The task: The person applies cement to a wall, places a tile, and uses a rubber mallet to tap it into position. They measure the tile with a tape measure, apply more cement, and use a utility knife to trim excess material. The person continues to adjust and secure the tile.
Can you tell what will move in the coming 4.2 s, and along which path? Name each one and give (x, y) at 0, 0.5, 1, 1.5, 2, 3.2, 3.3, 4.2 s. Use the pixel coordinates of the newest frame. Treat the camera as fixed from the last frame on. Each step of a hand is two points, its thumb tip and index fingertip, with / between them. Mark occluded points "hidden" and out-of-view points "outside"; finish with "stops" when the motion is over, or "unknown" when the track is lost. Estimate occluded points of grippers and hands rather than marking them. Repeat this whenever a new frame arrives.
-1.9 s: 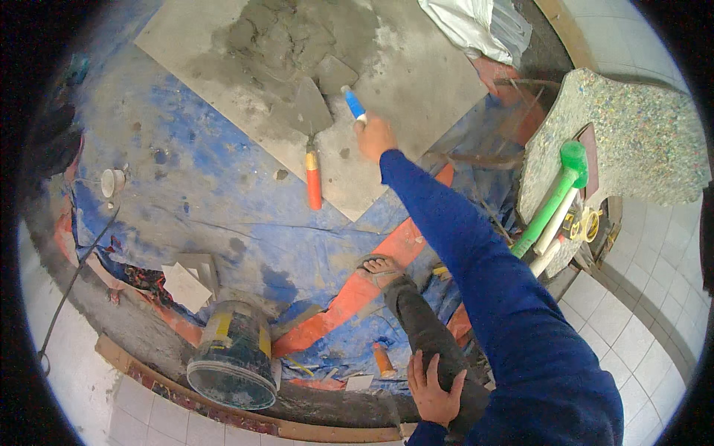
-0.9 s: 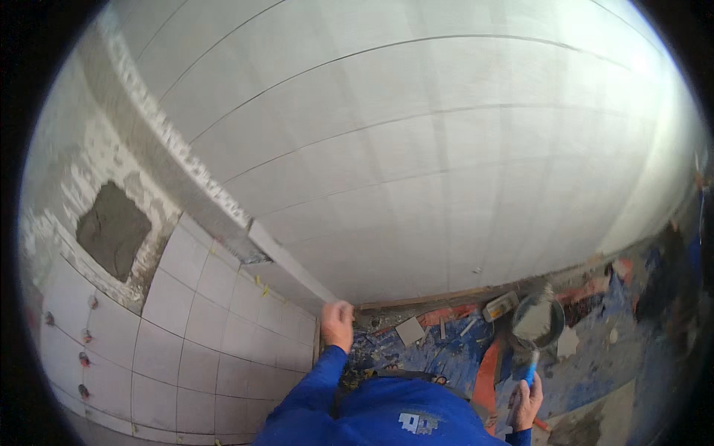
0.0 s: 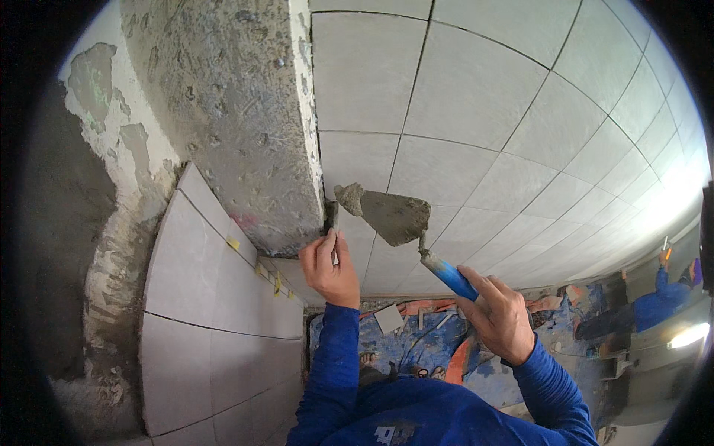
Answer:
blue-handled trowel: (427, 255) (431, 251) (430, 225) (391, 211) (402, 207) (393, 258) stops
left hand: (339, 237)/(331, 232) (330, 247)/(351, 241) (343, 238)/(347, 230) (343, 239)/(347, 233) (345, 243)/(345, 233) (326, 239)/(333, 238) stops
right hand: (463, 304)/(467, 269) (468, 300)/(469, 264) (504, 263)/(476, 238) (477, 221)/(438, 206) (490, 223)/(452, 209) (428, 310)/(430, 284) (425, 312)/(427, 284) (443, 327)/(429, 288)

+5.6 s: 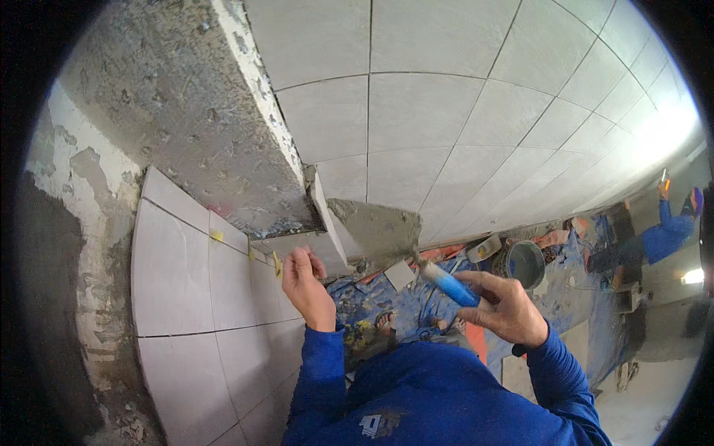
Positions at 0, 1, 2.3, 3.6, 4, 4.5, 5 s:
blue-handled trowel: (422, 261) (345, 277) (398, 200) (411, 190) (398, 174) (438, 234) (426, 257)
left hand: (295, 248)/(310, 252) (270, 289)/(284, 286) (327, 213)/(336, 204) (322, 211)/(324, 206) (321, 212)/(325, 205) (335, 239)/(340, 238) (331, 252)/(335, 260)
right hand: (463, 312)/(459, 275) (381, 317)/(347, 320) (428, 257)/(424, 229) (463, 240)/(435, 201) (465, 205)/(405, 171) (456, 288)/(454, 246) (434, 293)/(432, 280)

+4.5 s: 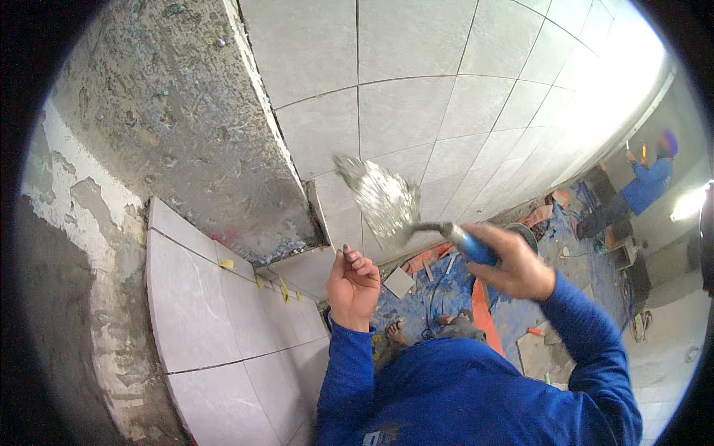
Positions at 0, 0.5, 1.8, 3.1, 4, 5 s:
blue-handled trowel: (435, 227) (426, 252) (481, 187) (543, 353) (553, 354) (553, 354)
green rubber mallet: hidden hidden hidden (538, 400) (543, 397) (570, 375)
left hand: (338, 252)/(344, 250) (336, 266)/(342, 273) (338, 273)/(341, 284) (515, 275)/(510, 276) (459, 297)/(457, 297) (420, 318)/(416, 316)
right hand: (466, 267)/(456, 229) (446, 278)/(440, 269) (484, 191)/(480, 187) (538, 352)/(532, 351) (526, 368)/(532, 358) (573, 359)/(572, 357)

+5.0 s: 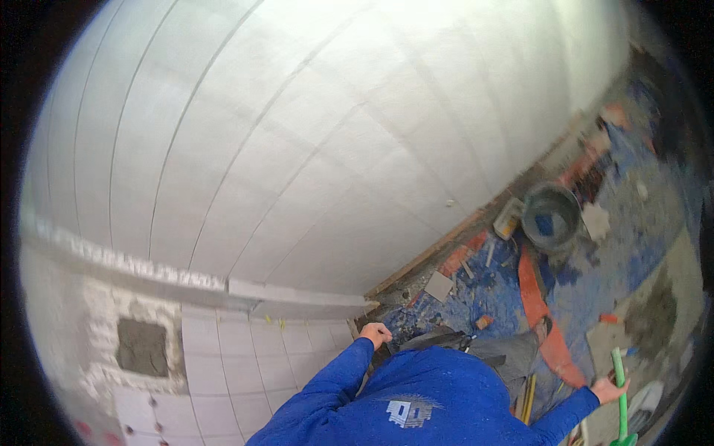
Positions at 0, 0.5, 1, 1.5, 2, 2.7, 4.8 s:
green rubber mallet: (623, 404) (393, 267) (267, 265) (259, 260) (258, 264) (423, 267) (272, 258)
left hand: (389, 338)/(387, 336) (285, 321)/(289, 326) (251, 298)/(252, 305) (245, 296)/(247, 304) (248, 301)/(249, 306) (273, 276)/(273, 281) (131, 317)/(121, 319)
right hand: (628, 382)/(631, 375) (411, 267)/(409, 255) (283, 254)/(286, 255) (271, 249)/(274, 252) (272, 254)/(274, 255) (435, 252)/(435, 256) (283, 245)/(289, 244)

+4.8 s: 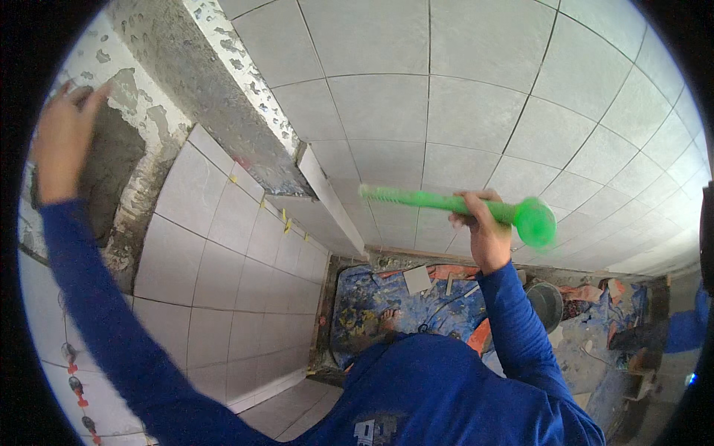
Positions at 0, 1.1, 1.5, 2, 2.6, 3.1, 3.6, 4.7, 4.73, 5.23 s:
green rubber mallet: (463, 205) (505, 370) (459, 410) outside stops
left hand: (115, 95)/(95, 89) (319, 224)/(313, 230) (348, 251)/(338, 249) (390, 265)/(383, 262) (419, 331)/(414, 322) (403, 314)/(395, 314) (380, 320)/(379, 333) (472, 229)/(471, 227) (477, 226)/(477, 223) (504, 287)/(506, 283)
right hand: (470, 197)/(464, 196) (507, 353)/(508, 355) (462, 407)/(458, 406) outside (468, 424)/(468, 426) (459, 355)/(461, 361) (464, 324)/(463, 322) (497, 294)/(503, 293) (497, 307)/(501, 308) (471, 376)/(469, 377)

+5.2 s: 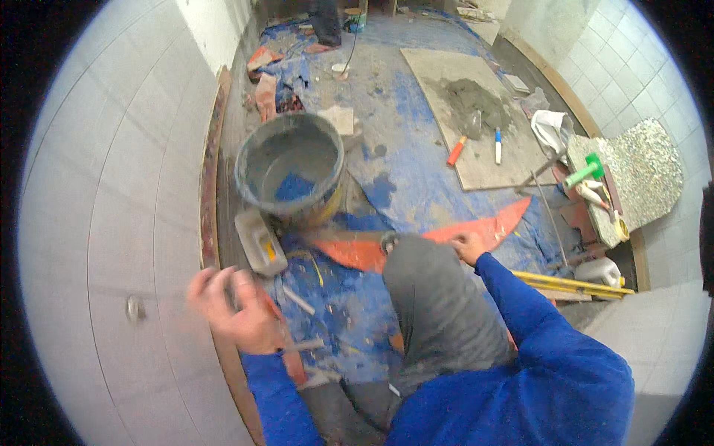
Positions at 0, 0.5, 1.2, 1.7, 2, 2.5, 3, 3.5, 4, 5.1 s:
bunch of red and black tile leveling clips: hidden hidden (292, 117) (294, 116) (299, 84) (286, 136) (284, 291) (339, 279) hidden hidden
left hand: (240, 280)/(228, 277) (301, 191)/(292, 192) (306, 191)/(297, 201) (307, 197)/(297, 202) (317, 193)/(300, 189) (320, 229)/(310, 223) (325, 358)/(333, 352) (329, 404)/(331, 396) (310, 392)/(301, 386) unknown
right hand: (448, 239)/(448, 241) (307, 114)/(306, 109) (299, 135)/(289, 119) (295, 122)/(290, 113) (302, 92)/(295, 88) (285, 143)/(264, 134) (295, 305)/(277, 295) (336, 284)/(328, 271) (303, 366)/(292, 359) unknown

